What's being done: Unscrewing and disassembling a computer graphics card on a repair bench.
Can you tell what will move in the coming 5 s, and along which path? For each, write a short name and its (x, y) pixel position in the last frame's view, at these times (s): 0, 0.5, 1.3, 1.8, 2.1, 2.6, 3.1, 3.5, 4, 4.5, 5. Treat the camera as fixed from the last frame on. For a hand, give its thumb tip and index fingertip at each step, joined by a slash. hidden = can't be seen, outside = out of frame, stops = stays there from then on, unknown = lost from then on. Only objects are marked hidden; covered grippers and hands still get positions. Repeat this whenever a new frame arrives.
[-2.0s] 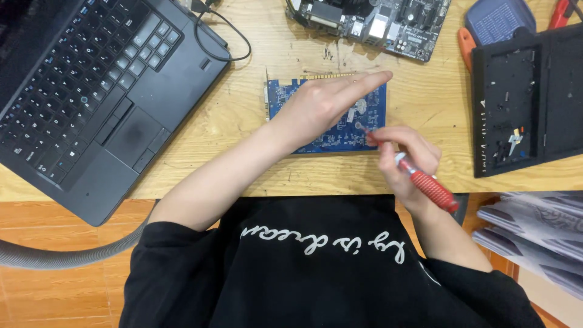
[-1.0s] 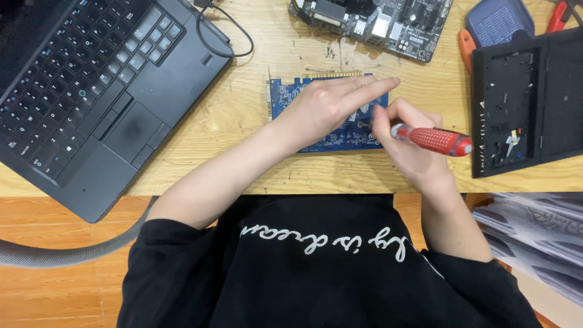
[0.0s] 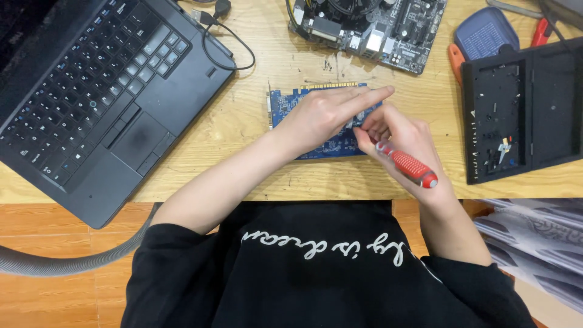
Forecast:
left hand: (357, 117)/(389, 88) (361, 106)/(391, 81) (358, 111)/(392, 82) (361, 107)/(394, 73) (359, 106)/(396, 73) (352, 101)/(392, 75) (356, 102)/(386, 64) stops
right hand: (355, 136)/(369, 130) (381, 130)/(374, 122) (372, 145)/(377, 128) (372, 145)/(374, 136) (372, 144)/(374, 135) (370, 138)/(375, 130) (366, 138)/(369, 130) stops

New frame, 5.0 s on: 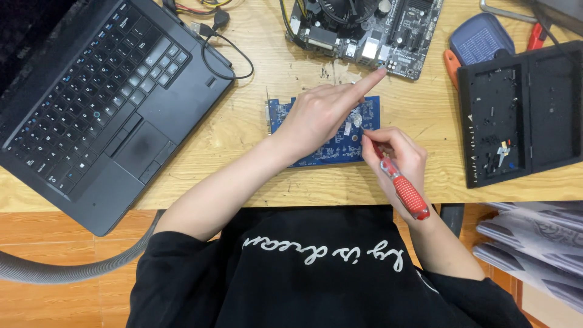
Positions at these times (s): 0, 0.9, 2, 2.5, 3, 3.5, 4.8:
right hand: (363, 139)/(367, 133) (362, 142)/(367, 137) (354, 143)/(357, 138) (352, 143)/(355, 138) (356, 142)/(359, 138) (364, 138)/(370, 138) (363, 140)/(369, 138)

